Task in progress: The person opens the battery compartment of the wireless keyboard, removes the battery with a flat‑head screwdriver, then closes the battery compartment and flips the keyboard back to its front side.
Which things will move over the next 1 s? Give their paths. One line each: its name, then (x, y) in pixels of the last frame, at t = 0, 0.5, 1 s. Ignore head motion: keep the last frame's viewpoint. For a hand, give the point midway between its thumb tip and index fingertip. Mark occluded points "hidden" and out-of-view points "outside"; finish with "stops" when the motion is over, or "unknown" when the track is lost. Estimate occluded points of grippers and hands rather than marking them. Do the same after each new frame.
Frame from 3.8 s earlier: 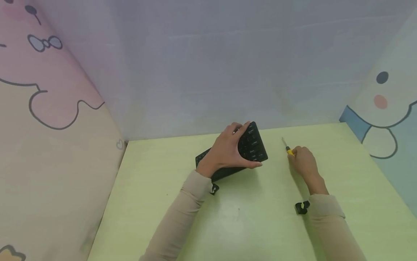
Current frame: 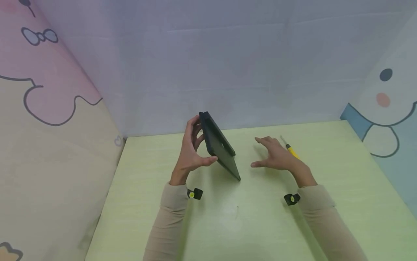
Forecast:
right hand: (253, 152) (244, 160) (241, 165)

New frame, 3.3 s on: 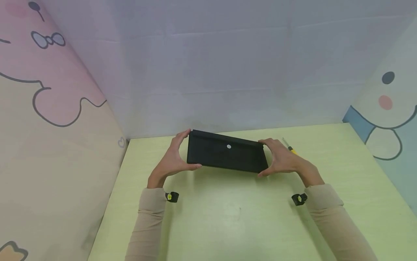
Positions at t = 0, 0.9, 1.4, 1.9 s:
left hand: (195, 148) (195, 155) (197, 158) (198, 161)

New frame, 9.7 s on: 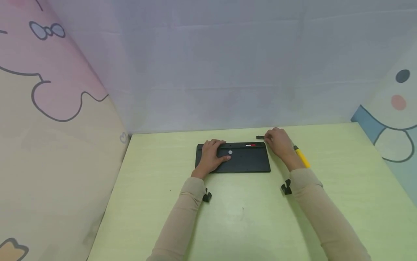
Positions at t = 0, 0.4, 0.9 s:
right hand: (265, 139) (270, 138) (284, 139)

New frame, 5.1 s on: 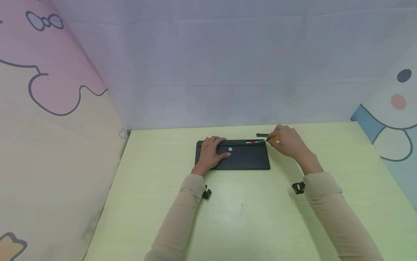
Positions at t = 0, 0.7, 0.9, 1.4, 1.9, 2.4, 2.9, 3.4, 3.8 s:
yellow-handled screwdriver: (274, 138) (263, 138) (259, 140) (259, 139) (269, 138) (273, 141) (269, 137) (272, 138) (275, 141)

